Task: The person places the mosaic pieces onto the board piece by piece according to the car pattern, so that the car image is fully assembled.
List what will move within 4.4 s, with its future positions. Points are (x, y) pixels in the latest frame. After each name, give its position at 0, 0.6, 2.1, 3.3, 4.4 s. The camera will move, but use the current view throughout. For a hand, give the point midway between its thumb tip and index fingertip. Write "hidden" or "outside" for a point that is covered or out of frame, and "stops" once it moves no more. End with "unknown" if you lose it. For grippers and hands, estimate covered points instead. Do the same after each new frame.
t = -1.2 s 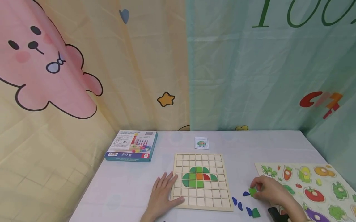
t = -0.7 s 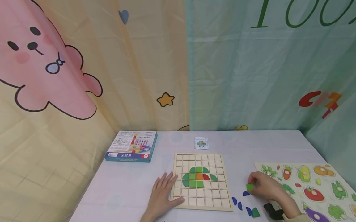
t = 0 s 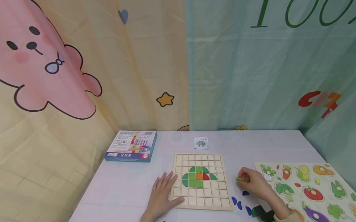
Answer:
light green square tile: (240, 179) (213, 182) (206, 184) stops
right hand: (238, 182) (212, 183) (206, 184) (235, 179) (253, 213)

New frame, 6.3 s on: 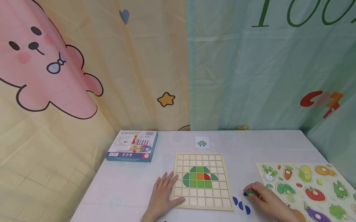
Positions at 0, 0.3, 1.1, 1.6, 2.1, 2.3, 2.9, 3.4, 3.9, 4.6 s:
dark green quarter-circle tile: (250, 192) (243, 185) (217, 184) stops
right hand: (245, 196) (237, 189) (218, 184) (217, 184) (217, 184) (216, 186) (217, 185) (239, 185) (244, 195) (246, 197)

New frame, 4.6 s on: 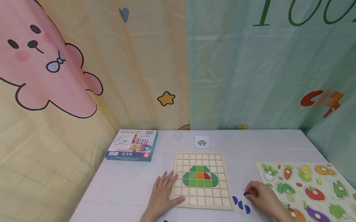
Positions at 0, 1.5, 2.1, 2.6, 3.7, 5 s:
blue semicircle tile: (246, 194) (195, 186) (192, 191) stops
right hand: (246, 196) (195, 188) (191, 192) (190, 192) (232, 189) (234, 201)

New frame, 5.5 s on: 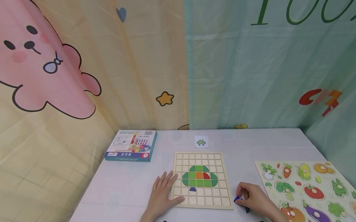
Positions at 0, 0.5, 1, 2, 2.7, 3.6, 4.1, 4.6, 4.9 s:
blue semicircle tile: (236, 199) (232, 191) (205, 194) (192, 193) stops
right hand: (236, 201) (231, 195) (205, 197) (191, 196) (192, 195) (225, 189) (241, 205) stops

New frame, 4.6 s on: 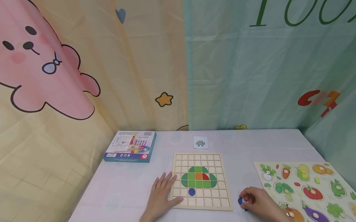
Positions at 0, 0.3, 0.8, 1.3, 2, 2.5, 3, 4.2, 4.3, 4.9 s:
blue semicircle tile: (240, 200) (241, 200) (243, 199) (230, 191) (208, 190) stops
right hand: (240, 204) (240, 203) (239, 201) (226, 196) (207, 193) (206, 192) (207, 193) (239, 210) (240, 209) (242, 210)

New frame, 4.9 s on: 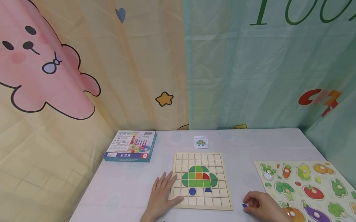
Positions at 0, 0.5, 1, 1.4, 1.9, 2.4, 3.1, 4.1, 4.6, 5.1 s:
blue semicircle tile: (245, 205) (244, 207) (241, 200) (230, 200) (215, 195) (208, 193) stops
right hand: (243, 209) (242, 211) (237, 204) (227, 204) (213, 199) (208, 196) (208, 195) (208, 195) (206, 195) (205, 196)

